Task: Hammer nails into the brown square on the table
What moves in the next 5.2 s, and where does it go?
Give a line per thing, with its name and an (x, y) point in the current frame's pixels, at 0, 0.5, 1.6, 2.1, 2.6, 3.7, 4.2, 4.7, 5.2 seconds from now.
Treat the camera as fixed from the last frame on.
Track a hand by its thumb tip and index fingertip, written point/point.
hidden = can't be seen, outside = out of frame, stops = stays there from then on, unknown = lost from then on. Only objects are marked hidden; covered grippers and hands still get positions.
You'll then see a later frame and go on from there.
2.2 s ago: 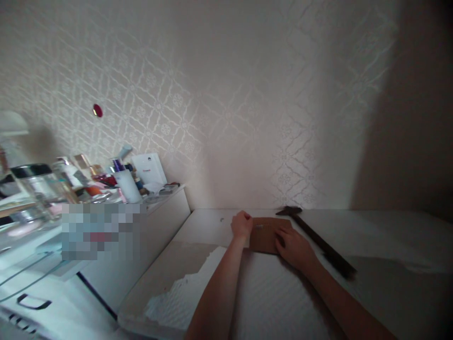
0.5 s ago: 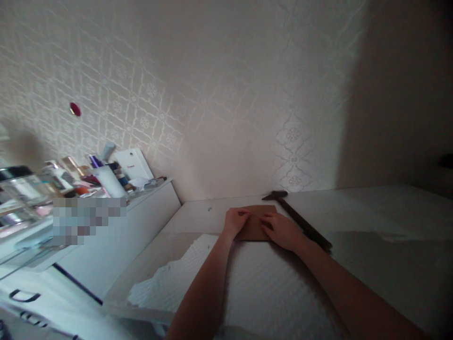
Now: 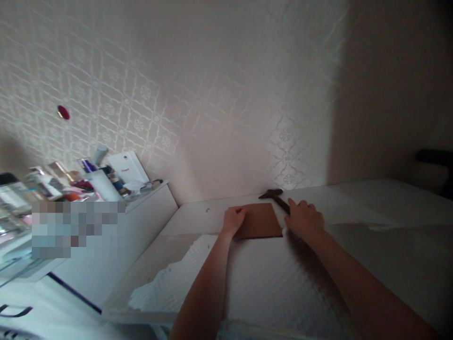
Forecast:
dark hammer: (289, 210) (289, 206) (261, 206) (261, 209) (262, 209) (265, 210) (265, 210) (264, 210) (260, 208)
brown square board: (256, 220) (257, 220) (249, 213) stops
left hand: (244, 211)/(248, 212) (246, 208)/(247, 209) (260, 220)/(252, 211) stops
right hand: (290, 214)/(289, 203) (296, 211)/(292, 203) (269, 215)/(261, 208) stops

